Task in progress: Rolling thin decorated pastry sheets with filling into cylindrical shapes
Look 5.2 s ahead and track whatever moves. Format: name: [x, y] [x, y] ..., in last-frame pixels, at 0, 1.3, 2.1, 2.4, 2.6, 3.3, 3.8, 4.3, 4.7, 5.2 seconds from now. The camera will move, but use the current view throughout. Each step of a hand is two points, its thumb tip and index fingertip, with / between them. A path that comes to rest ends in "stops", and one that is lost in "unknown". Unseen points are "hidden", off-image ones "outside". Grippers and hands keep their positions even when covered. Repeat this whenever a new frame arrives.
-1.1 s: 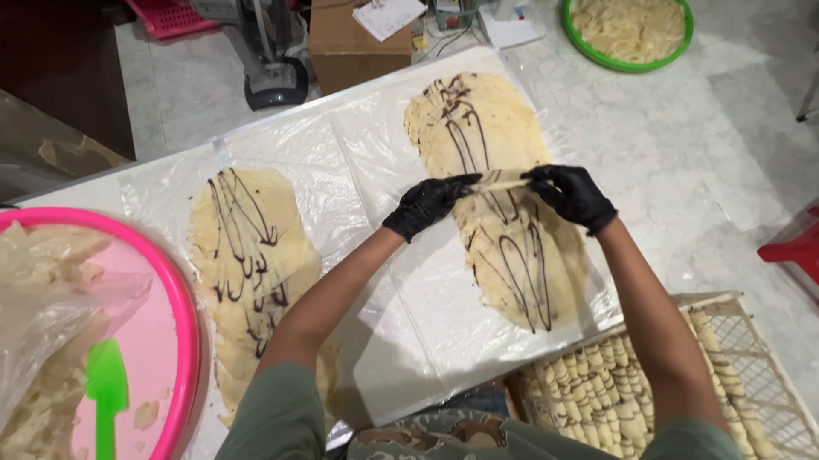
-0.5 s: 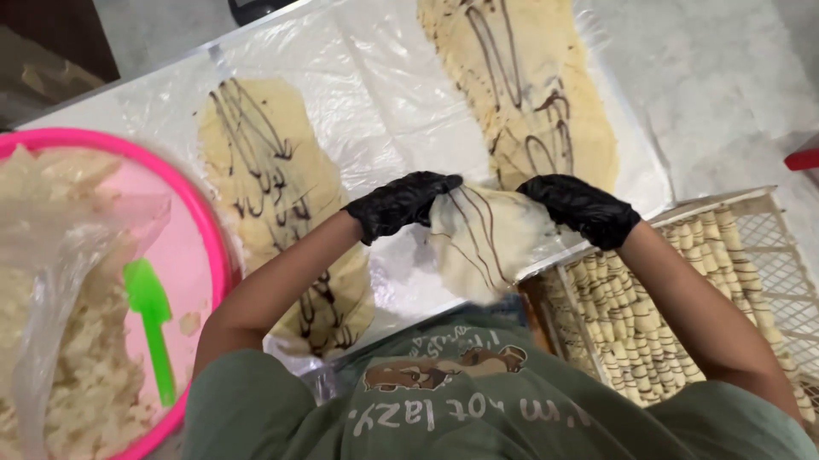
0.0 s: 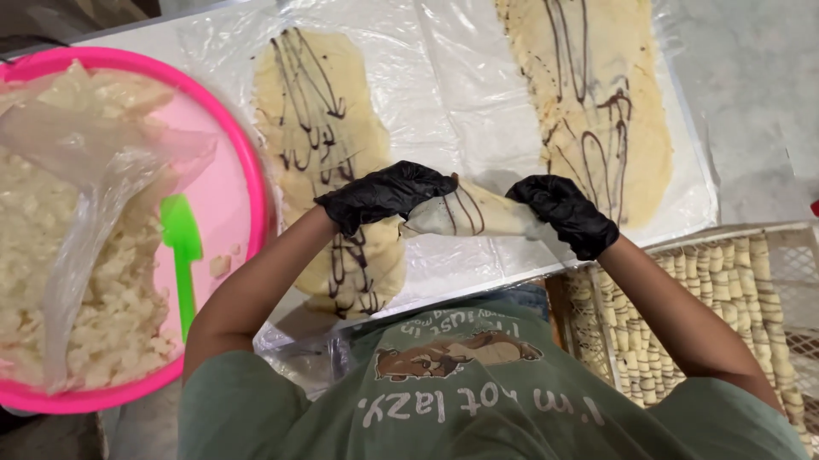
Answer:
thin chocolate-drizzled pastry sheet: [467, 212] [285, 45] [287, 38] outside [272, 53] [267, 11] [289, 61] [307, 63] stops
left hand: [441, 185]/[450, 181] [282, 101]/[288, 91] [260, 46]/[261, 51] outside [201, 7]/[212, 4] outside [289, 117]/[294, 95] [271, 85]/[263, 57] [335, 79]/[309, 52] [586, 7]/outside
right hand: [513, 192]/[507, 184] [335, 79]/[330, 72] [289, 10]/[286, 6] outside outside outside [354, 87]/[336, 71] [409, 150]/[396, 129] [544, 125]/[564, 84] [594, 17]/outside

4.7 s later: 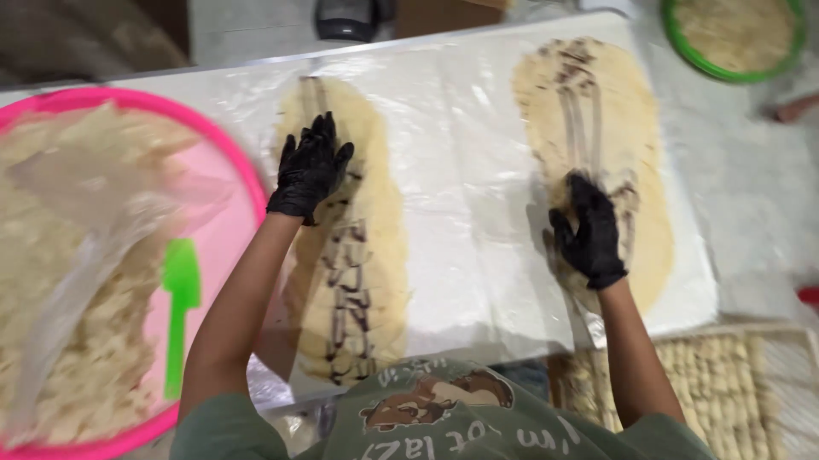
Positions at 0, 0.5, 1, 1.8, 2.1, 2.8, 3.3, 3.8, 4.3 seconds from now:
thin chocolate-drizzled pastry sheet: [591, 134] [591, 134] [591, 134] [591, 148] [600, 162] [607, 291] [440, 255] [305, 61] [311, 100]
left hand: [357, 149]/[334, 120] [594, 108]/[577, 72] [574, 98]/[571, 78] [559, 120]/[578, 101] [564, 153]/[580, 135] [569, 255]/[580, 248] [408, 236]/[416, 225] [272, 61]/[282, 51] [292, 155]/[301, 140]
right hand: [551, 212]/[572, 178] [600, 116]/[623, 81] [579, 95]/[586, 69] [610, 112]/[605, 98] [633, 132]/[617, 126] [653, 263]/[640, 242] [477, 251]/[480, 233] [354, 31]/[364, 45] [402, 165]/[387, 150]

